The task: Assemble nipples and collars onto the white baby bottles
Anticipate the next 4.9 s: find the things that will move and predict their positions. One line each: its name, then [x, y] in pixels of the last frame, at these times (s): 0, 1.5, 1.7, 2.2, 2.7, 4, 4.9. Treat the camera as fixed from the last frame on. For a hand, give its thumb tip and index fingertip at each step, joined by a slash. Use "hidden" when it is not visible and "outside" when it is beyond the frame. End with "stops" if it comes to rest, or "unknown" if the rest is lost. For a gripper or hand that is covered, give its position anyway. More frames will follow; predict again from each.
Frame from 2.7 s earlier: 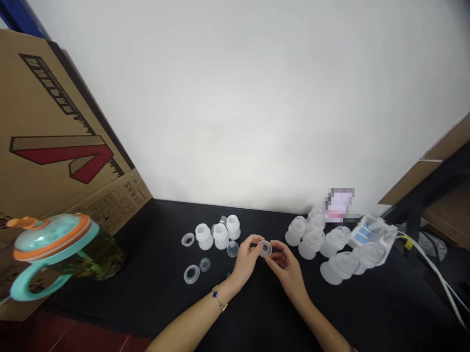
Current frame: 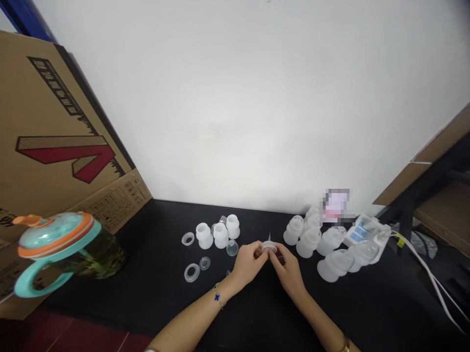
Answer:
right hand: [269, 249]/[266, 246] [269, 251]/[267, 253] [269, 251]/[266, 251] [270, 252]/[267, 254] [269, 252]/[268, 258] stops

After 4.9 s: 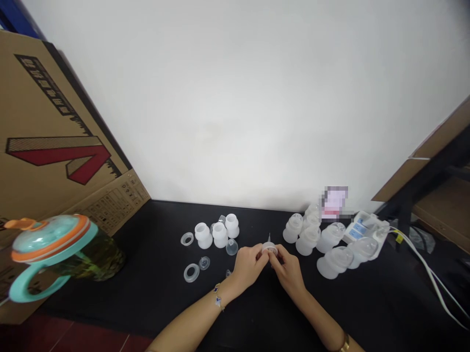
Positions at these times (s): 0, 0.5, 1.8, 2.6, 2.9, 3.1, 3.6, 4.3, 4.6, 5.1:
right hand: [269, 250]/[270, 259] [269, 250]/[268, 258] [271, 250]/[267, 253] [270, 250]/[266, 252] [272, 248]/[267, 246] [273, 246]/[268, 244] [268, 250]/[264, 254] [268, 250]/[271, 261] [268, 249]/[270, 261] [268, 251]/[266, 249]

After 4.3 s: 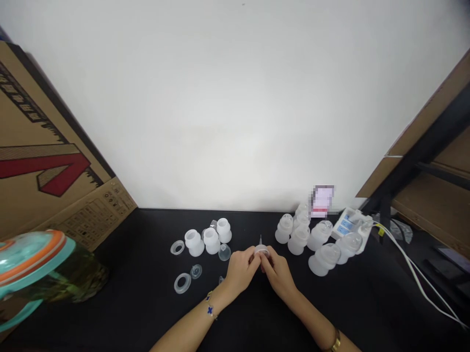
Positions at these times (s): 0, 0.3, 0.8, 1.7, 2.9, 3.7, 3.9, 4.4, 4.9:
right hand: [260, 252]/[264, 264] [261, 251]/[263, 264] [261, 254]/[258, 251] [260, 251]/[262, 260] [259, 252]/[265, 263] stops

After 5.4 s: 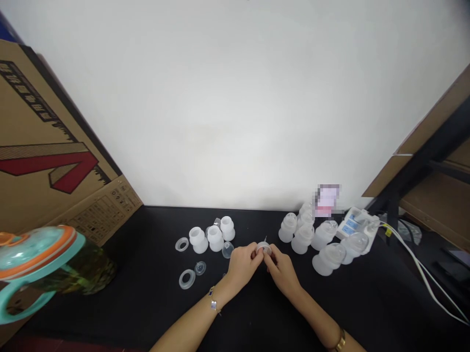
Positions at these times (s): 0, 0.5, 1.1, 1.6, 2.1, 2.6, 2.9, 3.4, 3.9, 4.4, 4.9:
right hand: [263, 251]/[267, 261] [264, 251]/[259, 245] [266, 249]/[261, 248] [265, 249]/[263, 253] stops

